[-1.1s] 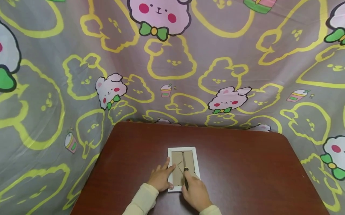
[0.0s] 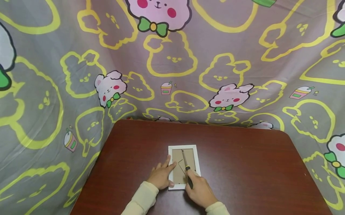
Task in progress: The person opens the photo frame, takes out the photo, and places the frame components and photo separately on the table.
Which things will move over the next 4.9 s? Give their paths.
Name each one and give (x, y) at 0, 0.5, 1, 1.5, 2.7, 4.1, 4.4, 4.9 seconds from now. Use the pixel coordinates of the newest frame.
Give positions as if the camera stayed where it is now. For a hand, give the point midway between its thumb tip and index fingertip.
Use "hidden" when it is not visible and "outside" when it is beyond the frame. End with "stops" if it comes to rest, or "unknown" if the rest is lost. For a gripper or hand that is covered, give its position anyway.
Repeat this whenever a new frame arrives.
black and yellow screwdriver: (188, 168) (185, 168) (186, 169) (189, 170) (187, 166) (185, 168) (185, 165) (184, 161)
left hand: (175, 175) (175, 174) (175, 174) (176, 158) (180, 150) stops
right hand: (187, 182) (183, 179) (185, 180) (186, 177) (187, 169) (186, 171) (186, 168) (186, 165)

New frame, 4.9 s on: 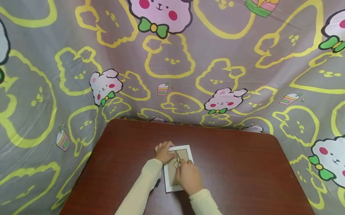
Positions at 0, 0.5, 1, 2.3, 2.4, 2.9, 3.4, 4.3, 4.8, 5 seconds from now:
black and yellow screwdriver: (180, 162) (178, 155) (175, 151) (196, 151) (197, 150) (198, 153) (198, 157) (180, 159) (162, 162) (160, 162)
brown backing board with stand: (177, 168) (176, 170) (179, 169) (180, 168) (180, 169) (180, 168) (181, 168) (178, 174) (184, 164) (184, 164)
right hand: (181, 167) (179, 157) (180, 144) (197, 149) (198, 148) (193, 152) (192, 156) (175, 161) (154, 163) (152, 157)

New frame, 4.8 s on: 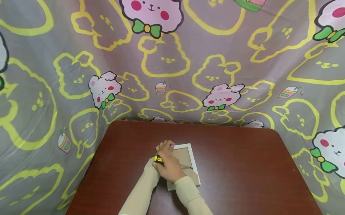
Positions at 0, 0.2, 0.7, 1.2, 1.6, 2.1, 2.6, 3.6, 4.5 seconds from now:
black and yellow screwdriver: (162, 160) (160, 160) (161, 160) (164, 164) (163, 160) (172, 162) (187, 156) (193, 153) (218, 149)
brown backing board with stand: (184, 162) (184, 162) (184, 161) (185, 161) (184, 161) (184, 156) (180, 167) stops
right hand: (153, 161) (152, 156) (155, 164) (158, 167) (156, 163) (165, 165) (180, 157) (188, 154) (218, 148)

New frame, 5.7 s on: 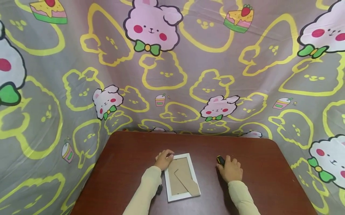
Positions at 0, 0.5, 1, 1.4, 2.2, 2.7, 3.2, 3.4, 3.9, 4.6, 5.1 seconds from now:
white wooden picture frame: (181, 176) (181, 178) (181, 176) (185, 173) (185, 173) (184, 173) (183, 173) (182, 172) (181, 170) (179, 161) (175, 160)
black and yellow screwdriver: (222, 162) (230, 174) stops
brown backing board with stand: (181, 176) (181, 178) (181, 176) (185, 173) (185, 170) (184, 170) (183, 171) (182, 171) (180, 169) (176, 161) hidden
left hand: (173, 156) (165, 161) (169, 174) (177, 175) (200, 188) (198, 189) (196, 186) (196, 184) (194, 184) (181, 172) (174, 168)
right hand: (222, 163) (195, 177) (193, 180) (196, 179) (198, 179) (198, 181) (198, 178) (201, 176) (201, 190) stops

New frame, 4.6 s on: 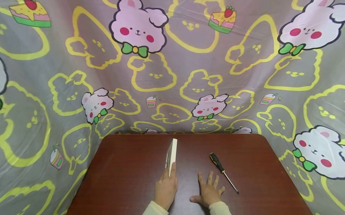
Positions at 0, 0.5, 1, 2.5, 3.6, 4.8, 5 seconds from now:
white wooden picture frame: (171, 160) (168, 159) (165, 164) (171, 170) (171, 172) (187, 160) (191, 157)
white photo with deer illustration: hidden hidden (166, 165) (171, 170) (171, 172) (187, 160) (190, 157)
left hand: (174, 171) (167, 168) (161, 167) (158, 177) (159, 177) (175, 164) (179, 162)

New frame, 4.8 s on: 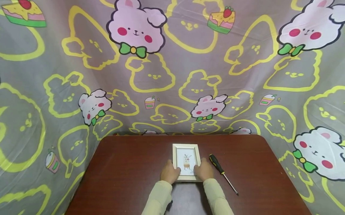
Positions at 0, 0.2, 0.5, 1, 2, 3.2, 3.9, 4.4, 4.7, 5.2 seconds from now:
white wooden picture frame: (187, 162) (190, 159) (191, 158) (190, 159) (189, 158) (188, 158) (160, 152) (154, 150) stops
left hand: (174, 166) (178, 164) (179, 163) (179, 163) (177, 162) (176, 162) (150, 154) (144, 153) (143, 152) (163, 158)
right hand: (200, 165) (203, 162) (204, 161) (204, 159) (198, 165) (201, 164) (173, 157) (165, 156) (166, 154) (196, 159)

